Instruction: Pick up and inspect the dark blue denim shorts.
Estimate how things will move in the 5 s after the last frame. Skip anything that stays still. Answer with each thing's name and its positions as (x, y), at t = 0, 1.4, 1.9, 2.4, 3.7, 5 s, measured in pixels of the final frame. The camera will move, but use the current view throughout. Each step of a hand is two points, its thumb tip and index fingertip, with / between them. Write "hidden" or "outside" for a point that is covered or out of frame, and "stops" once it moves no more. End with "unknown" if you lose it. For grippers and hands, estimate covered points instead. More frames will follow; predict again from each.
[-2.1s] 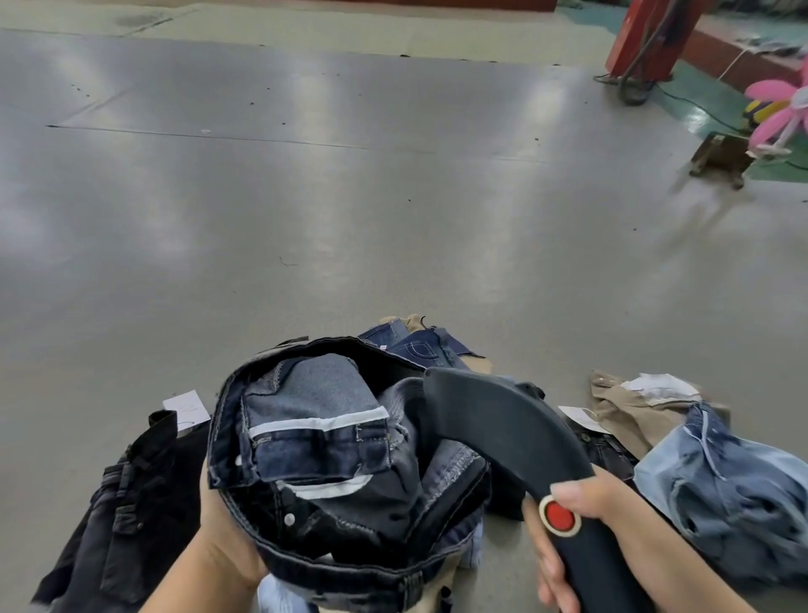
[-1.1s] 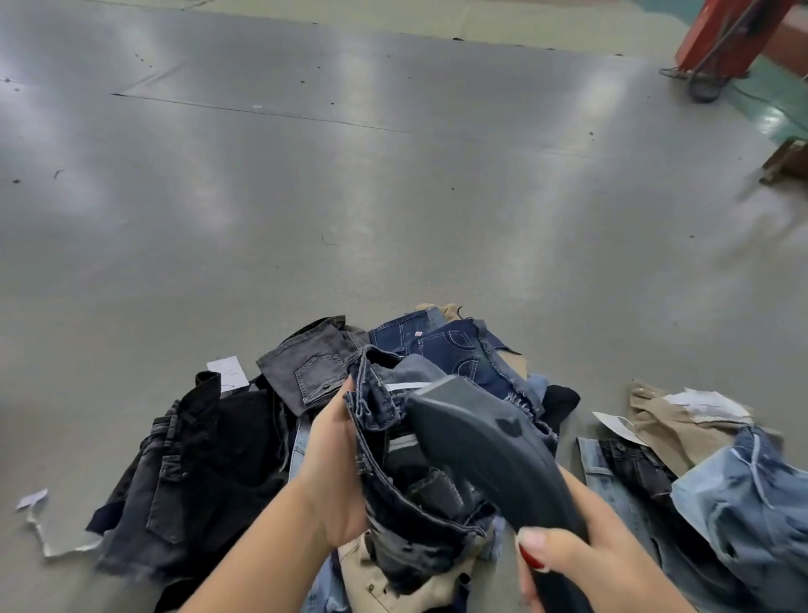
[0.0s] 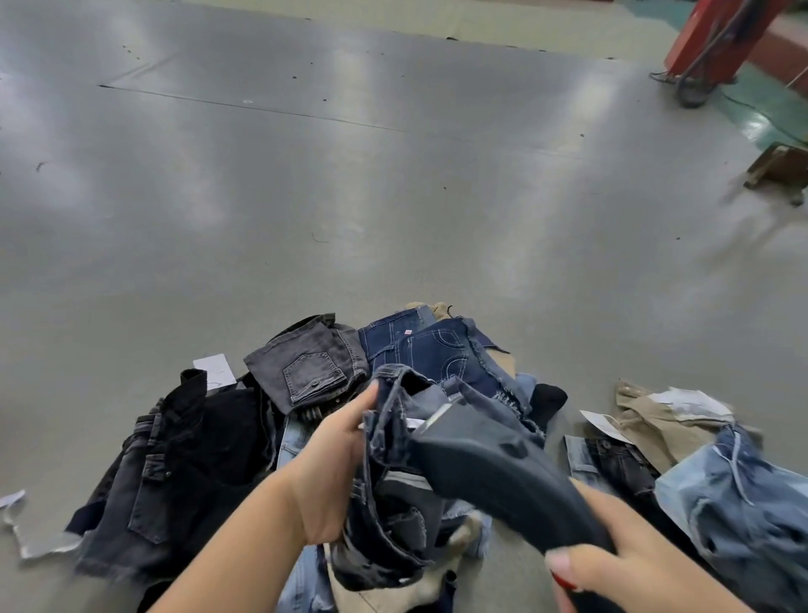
dark blue denim shorts: (391, 487) (391, 490) (401, 429) (412, 443) (436, 433) (424, 433)
black handheld thread trimmer with red button and hose: (530, 495) (537, 460) (506, 483) (514, 475) (529, 440) (524, 450)
left hand: (388, 386)/(432, 438) (360, 406)/(384, 429) (396, 391)/(435, 395) (389, 385)/(435, 390) (395, 390)/(432, 369) (423, 434)/(431, 388)
right hand: (557, 565)/(511, 449) (515, 520)/(505, 463) (499, 538)/(484, 469) (499, 522)/(480, 484) (508, 467)/(492, 426) (481, 528)/(480, 466)

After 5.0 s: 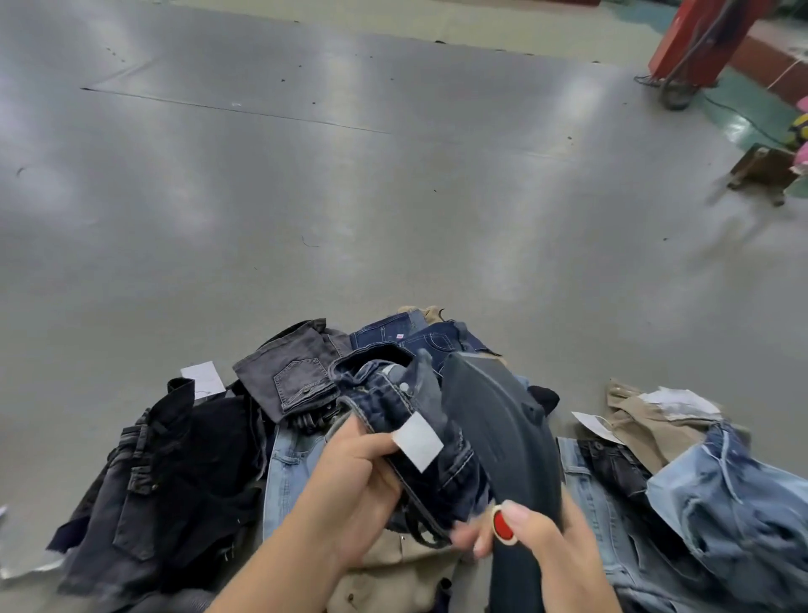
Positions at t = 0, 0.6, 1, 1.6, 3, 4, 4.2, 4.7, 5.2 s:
dark blue denim shorts: (414, 442) (409, 458) (417, 467) (393, 537) (390, 508) (392, 461) (381, 433) (411, 490) (429, 471)
black handheld thread trimmer with red button and hose: (515, 458) (547, 463) (535, 478) (516, 513) (532, 476) (476, 421) (483, 409) (527, 383) (555, 416)
left hand: (414, 443)/(421, 395) (405, 475)/(431, 441) (412, 479)/(429, 440) (367, 514)/(416, 495) (357, 493)/(405, 476) (364, 381)/(397, 360) (337, 373)/(364, 360) (353, 394)/(382, 419) (428, 475)/(424, 442)
right hand: (472, 539)/(471, 474) (524, 511)/(521, 486) (514, 524)/(515, 523) (522, 566)/(478, 492) (527, 538)/(524, 526) (459, 469)/(443, 437) (467, 452)/(445, 454) (504, 426)/(492, 407) (516, 458)/(517, 420)

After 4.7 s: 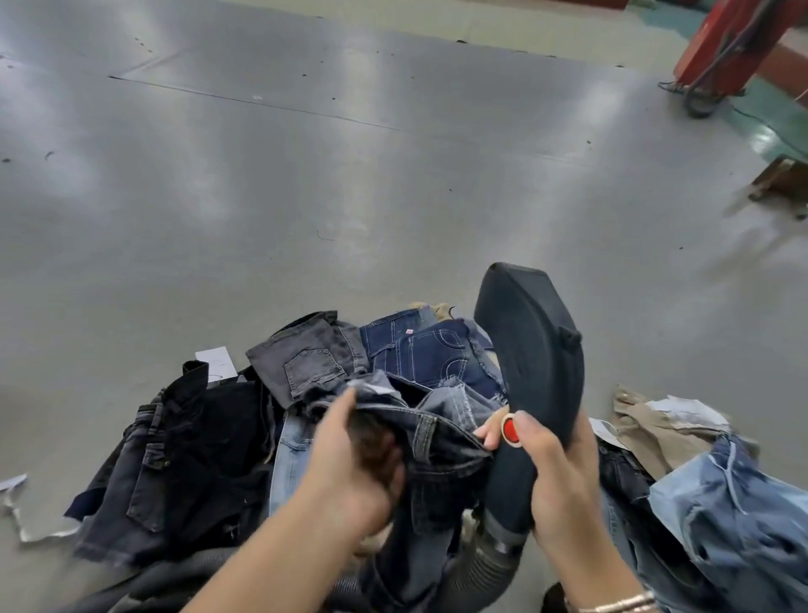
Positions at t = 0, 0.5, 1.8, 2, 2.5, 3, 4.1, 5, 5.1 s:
dark blue denim shorts: (419, 474) (438, 456) (365, 453) (375, 463) (386, 484) (385, 478) (375, 471) (393, 458) (386, 463)
black handheld thread trimmer with red button and hose: (537, 377) (563, 410) (529, 480) (542, 473) (541, 477) (522, 498) (560, 465) (593, 442) (588, 449)
left hand: (366, 380)/(393, 405) (436, 460)/(433, 429) (355, 397)/(388, 385) (360, 404)/(396, 399) (379, 420)/(417, 416) (379, 405)/(415, 400) (374, 401)/(415, 414) (346, 367)/(395, 378) (375, 398)/(401, 385)
right hand: (512, 416)/(501, 399) (523, 447)/(525, 413) (544, 564)/(487, 456) (557, 571)/(504, 475) (550, 563)/(493, 468) (530, 574)/(467, 460) (557, 544)/(521, 452) (566, 509)/(550, 479) (561, 516)/(548, 483)

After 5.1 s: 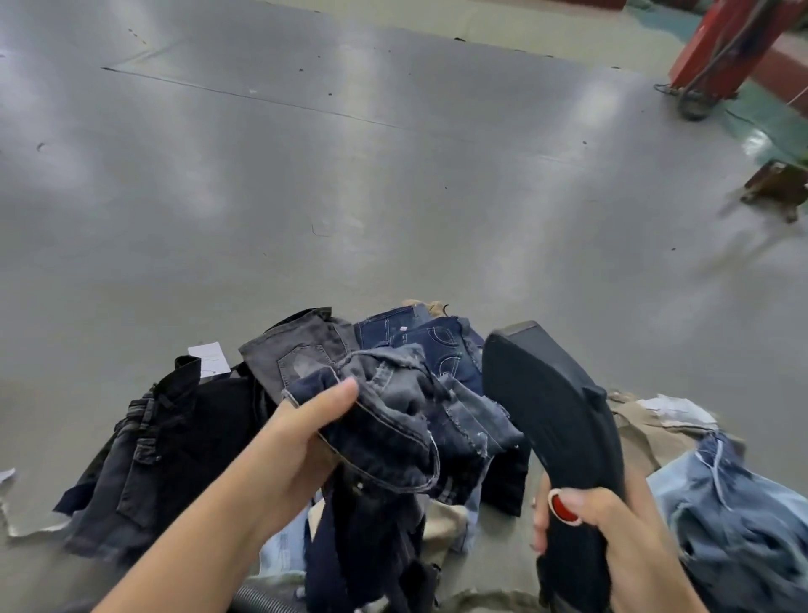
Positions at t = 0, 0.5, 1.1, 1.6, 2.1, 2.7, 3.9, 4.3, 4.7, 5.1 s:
dark blue denim shorts: (375, 455) (345, 394) (363, 428) (386, 435) (387, 439) (391, 431) (441, 510) (440, 500) (392, 520) (403, 499)
black handheld thread trimmer with red button and hose: (574, 442) (549, 449) (530, 463) (593, 433) (584, 425) (544, 420) (559, 398) (595, 386) (578, 383) (550, 376)
left hand: (365, 391)/(392, 379) (346, 401)/(365, 378) (350, 414)/(381, 375) (362, 438)/(402, 402) (384, 447)/(412, 413) (327, 391)/(393, 374) (457, 539)/(447, 459) (426, 470)/(428, 480) (399, 475)/(382, 465) (428, 432)/(412, 454)
right hand: (547, 508)/(535, 476) (537, 512)/(512, 439) (519, 543)/(494, 434) (551, 465)/(558, 486) (549, 448)/(554, 466) (513, 462)/(497, 418) (536, 446)/(523, 455) (578, 435)/(557, 443) (555, 430)/(550, 438) (528, 398)/(522, 404)

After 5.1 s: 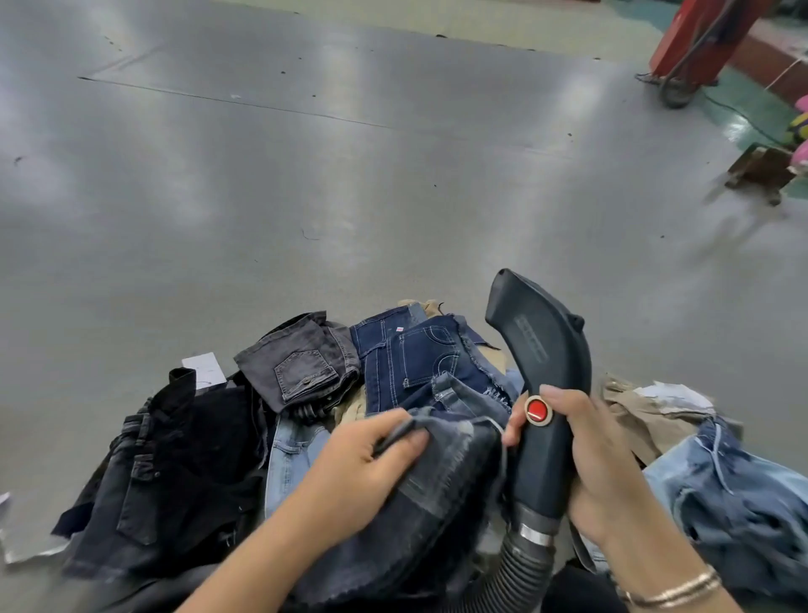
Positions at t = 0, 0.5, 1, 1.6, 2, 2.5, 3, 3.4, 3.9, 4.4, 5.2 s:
dark blue denim shorts: (410, 506) (358, 463) (370, 492) (360, 498) (345, 470) (347, 477) (340, 479) (361, 482) (357, 447) (375, 482) (445, 492)
black handheld thread trimmer with red button and hose: (552, 373) (480, 497) (558, 453) (522, 477) (534, 460) (449, 504) (469, 492) (468, 461) (455, 515) (459, 485) (531, 423)
left hand: (432, 436)/(416, 458) (380, 390)/(377, 397) (386, 410)/(384, 418) (383, 418)/(381, 417) (329, 353)/(331, 369) (325, 350)/(329, 366) (315, 353)/(322, 367) (353, 368)/(354, 382) (295, 353)/(301, 345) (344, 366)/(338, 391) (448, 458)/(447, 487)
right hand: (532, 396)/(525, 402) (486, 530)/(458, 455) (532, 457)/(519, 466) (510, 501)/(468, 490) (522, 508)/(494, 469) (428, 542)/(412, 471) (459, 538)/(438, 463) (458, 497)/(439, 443) (440, 573)/(422, 478) (450, 529)/(438, 455) (517, 427)/(484, 407)

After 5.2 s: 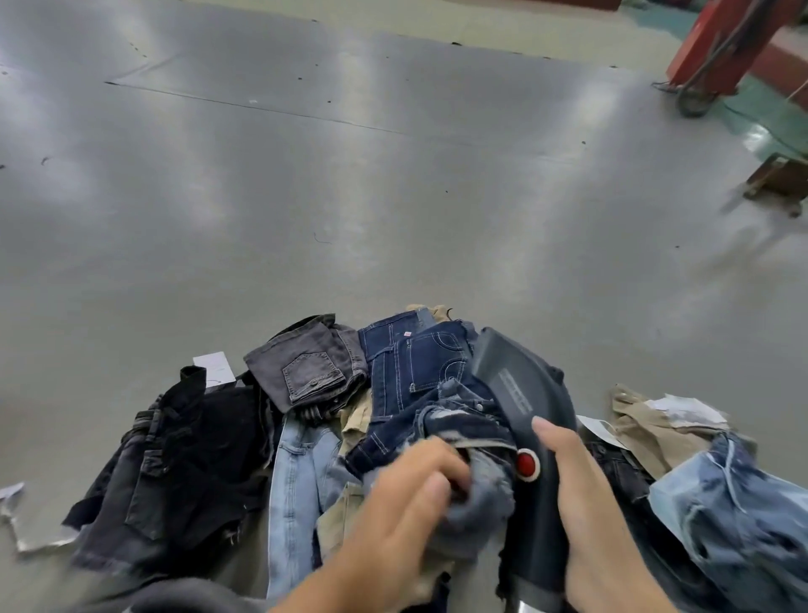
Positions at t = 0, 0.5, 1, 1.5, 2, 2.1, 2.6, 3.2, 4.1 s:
dark blue denim shorts: (448, 499) (469, 532) (439, 517) (406, 436) (393, 442) (400, 468) (393, 441) (376, 434) (418, 498)
black handheld thread trimmer with red button and hose: (537, 432) (550, 428) (546, 411) (578, 432) (518, 480) (514, 472) (521, 492) (592, 432) (594, 454)
left hand: (452, 465)/(450, 494) (447, 511)/(462, 447) (394, 496)/(451, 477) (383, 397)/(416, 388) (380, 393)/(421, 398) (405, 420)/(443, 423) (382, 403)/(416, 406) (323, 368)/(386, 386) (403, 453)/(433, 451)
right hand: (522, 436)/(490, 415) (540, 454)/(501, 459) (526, 401)/(506, 387) (553, 443)/(544, 433) (523, 528)/(494, 440) (514, 516)/(487, 440) (523, 530)/(500, 445) (584, 454)/(548, 475) (582, 479)/(553, 448)

